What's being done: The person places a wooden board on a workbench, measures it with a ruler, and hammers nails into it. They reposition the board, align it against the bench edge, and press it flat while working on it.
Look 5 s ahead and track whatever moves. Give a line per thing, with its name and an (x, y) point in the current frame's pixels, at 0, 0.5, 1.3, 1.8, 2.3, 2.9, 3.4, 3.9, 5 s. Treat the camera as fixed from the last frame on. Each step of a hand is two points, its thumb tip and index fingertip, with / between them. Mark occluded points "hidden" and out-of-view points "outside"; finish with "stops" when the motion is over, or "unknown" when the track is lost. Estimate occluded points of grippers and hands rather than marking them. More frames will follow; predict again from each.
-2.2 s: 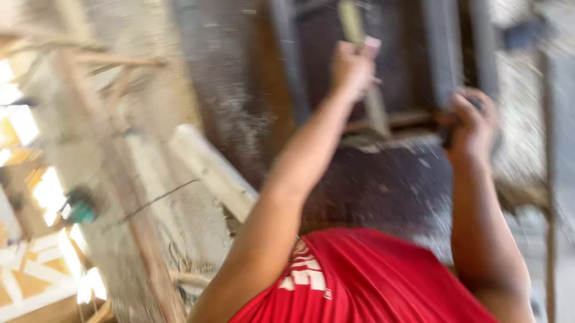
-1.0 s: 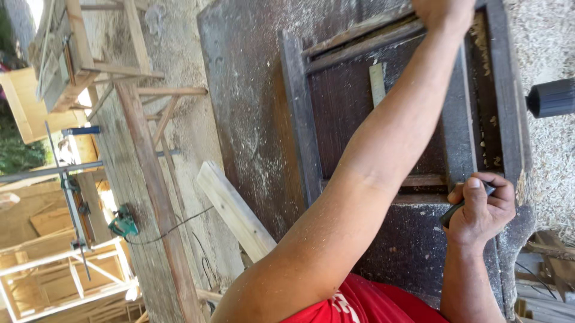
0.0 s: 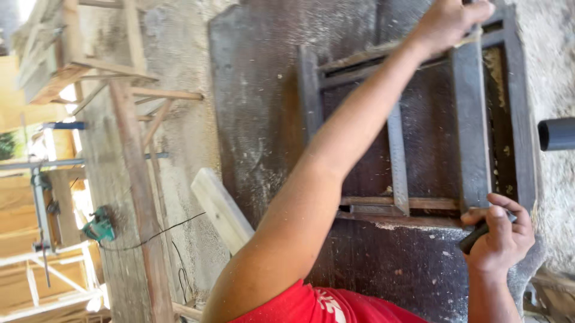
pale wooden board: (225, 214) (225, 214) (225, 214) (225, 214) (225, 214) (243, 241) (246, 259) (239, 258) (246, 260)
dark metal sliding fence frame: (395, 135) (393, 126) (389, 141) (387, 129) (384, 131) (314, 236) stops
black clamp lever handle: (483, 231) (467, 232) (477, 221) (470, 240) (474, 234) hidden hidden hidden hidden
black clamp lever handle: (471, 9) (459, 9) (452, 5) (448, 2) outside hidden hidden hidden hidden
left hand: (502, 0)/outside (541, 224)/(545, 226) unknown
right hand: (498, 208)/(490, 206) (523, 206)/(495, 189) (463, 205)/(478, 199) (479, 219)/(481, 220) (498, 210)/(492, 207) (541, 161)/(528, 164) (308, 304)/(320, 284) (315, 301)/(336, 287) (454, 307)/(463, 301)

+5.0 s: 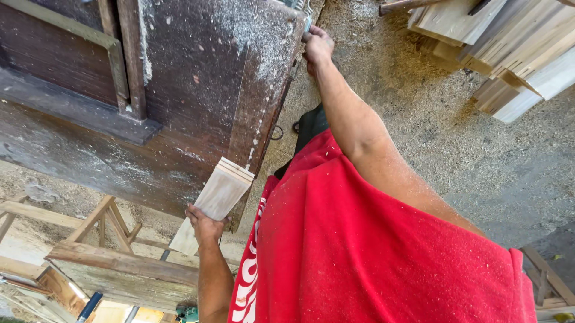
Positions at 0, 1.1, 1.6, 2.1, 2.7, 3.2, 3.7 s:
pale wooden board: (210, 205) (213, 206) (211, 204) (213, 202) (190, 207) (157, 173) (139, 168)
left hand: (231, 218)/(187, 204) (235, 215)/(191, 202) (235, 213)/(191, 200) (237, 210)/(195, 198) (215, 230)/(215, 245) (165, 218)/(171, 210) (146, 212)/(155, 204)

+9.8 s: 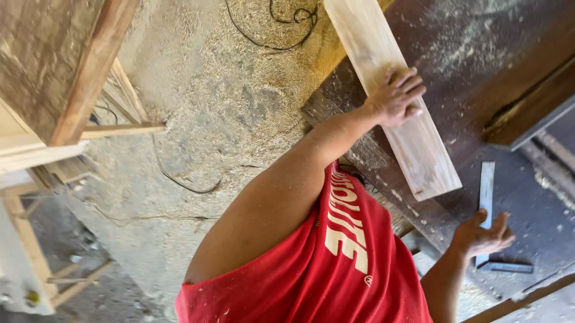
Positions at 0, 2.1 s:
pale wooden board: (391, 88) (357, 90)
steel try square ruler: (485, 214) (472, 202)
left hand: (422, 111)/(424, 86) (353, 96)/(346, 60)
right hand: (480, 211)/(497, 210) (391, 289)/(390, 291)

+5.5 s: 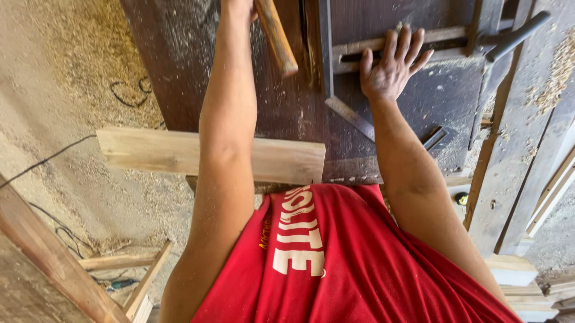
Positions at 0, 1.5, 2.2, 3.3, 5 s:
steel try square ruler: (364, 127) (406, 133) (443, 159) (465, 249) hidden
claw hammer with wooden handle: hidden (381, 78) (405, 123) (428, 227) (399, 207)
right hand: (368, 50)/(393, 32) (407, 141)/(418, 137) (399, 149)/(391, 138) (417, 228)/(421, 225) (419, 191)/(418, 189)

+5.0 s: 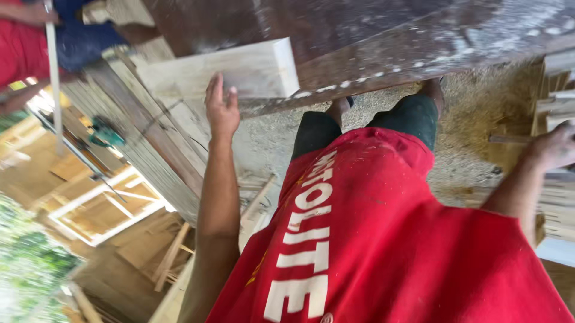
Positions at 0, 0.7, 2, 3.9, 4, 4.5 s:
pale wooden board: (218, 74) (234, 46) (231, 52) outside outside outside
left hand: (232, 93)/(218, 79) (156, 61)/(162, 58) (170, 75)/(184, 87) outside outside outside
right hand: outside (345, 58)/(380, 5) (303, 37)/(310, 4) outside outside outside

